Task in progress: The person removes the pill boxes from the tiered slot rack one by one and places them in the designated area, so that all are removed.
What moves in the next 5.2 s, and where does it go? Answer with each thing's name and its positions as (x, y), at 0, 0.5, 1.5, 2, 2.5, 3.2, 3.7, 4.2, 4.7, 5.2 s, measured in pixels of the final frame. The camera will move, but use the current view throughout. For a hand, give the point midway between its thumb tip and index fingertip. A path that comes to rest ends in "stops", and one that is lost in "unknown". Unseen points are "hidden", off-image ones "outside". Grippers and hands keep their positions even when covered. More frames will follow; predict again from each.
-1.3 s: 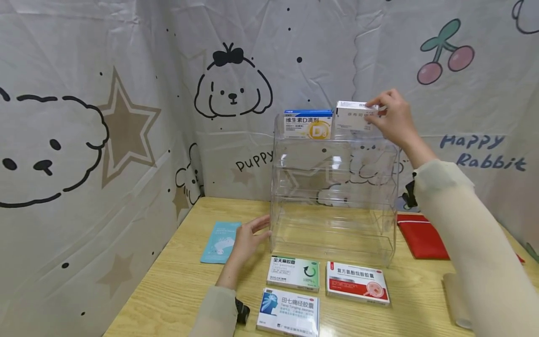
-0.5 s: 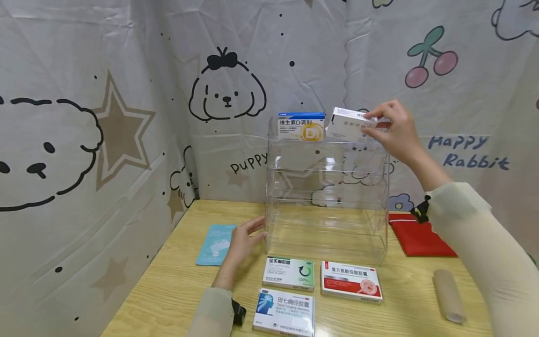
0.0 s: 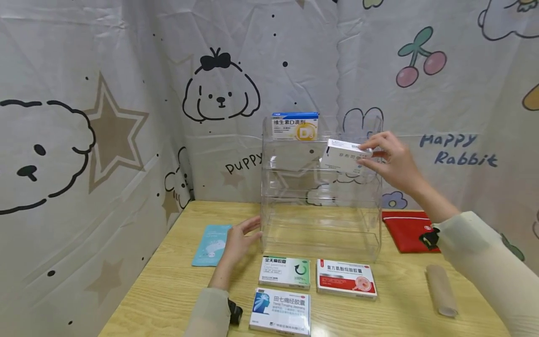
white pill box with gray lettering: (348, 155) (348, 194) (353, 274) (352, 303) (354, 314) stops
right hand: (356, 156) (357, 195) (362, 266) (359, 292) (363, 301) (358, 303) (357, 303) (357, 303) (356, 303) (356, 284)

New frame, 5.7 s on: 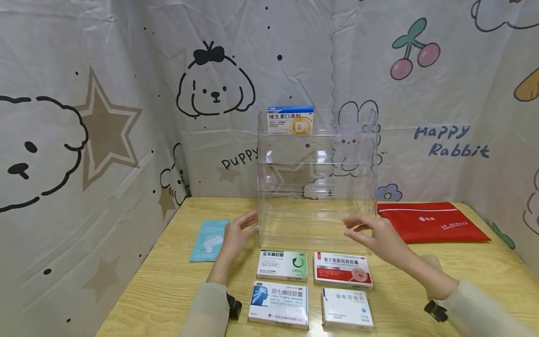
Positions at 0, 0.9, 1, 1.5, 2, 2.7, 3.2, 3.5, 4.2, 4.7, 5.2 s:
blue, white and orange vitamin D box: (291, 121) (291, 121) (291, 121) (291, 121) (290, 121) (290, 121) (289, 120) (289, 121) (289, 121) (290, 118) (296, 107)
right hand: (342, 227) (323, 146) (322, 139) (312, 118) (304, 115) (306, 115) (305, 116) (304, 116) (305, 114) (305, 111) (313, 105)

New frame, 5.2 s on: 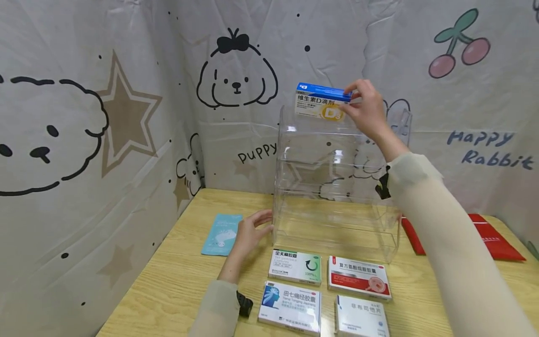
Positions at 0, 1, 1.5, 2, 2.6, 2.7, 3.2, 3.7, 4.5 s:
blue, white and orange vitamin D box: (322, 103) (329, 127) (329, 180) (315, 251) (304, 323) (302, 331) outside stops
right hand: (341, 102) (354, 131) (354, 183) (341, 247) (328, 311) (327, 319) outside outside outside

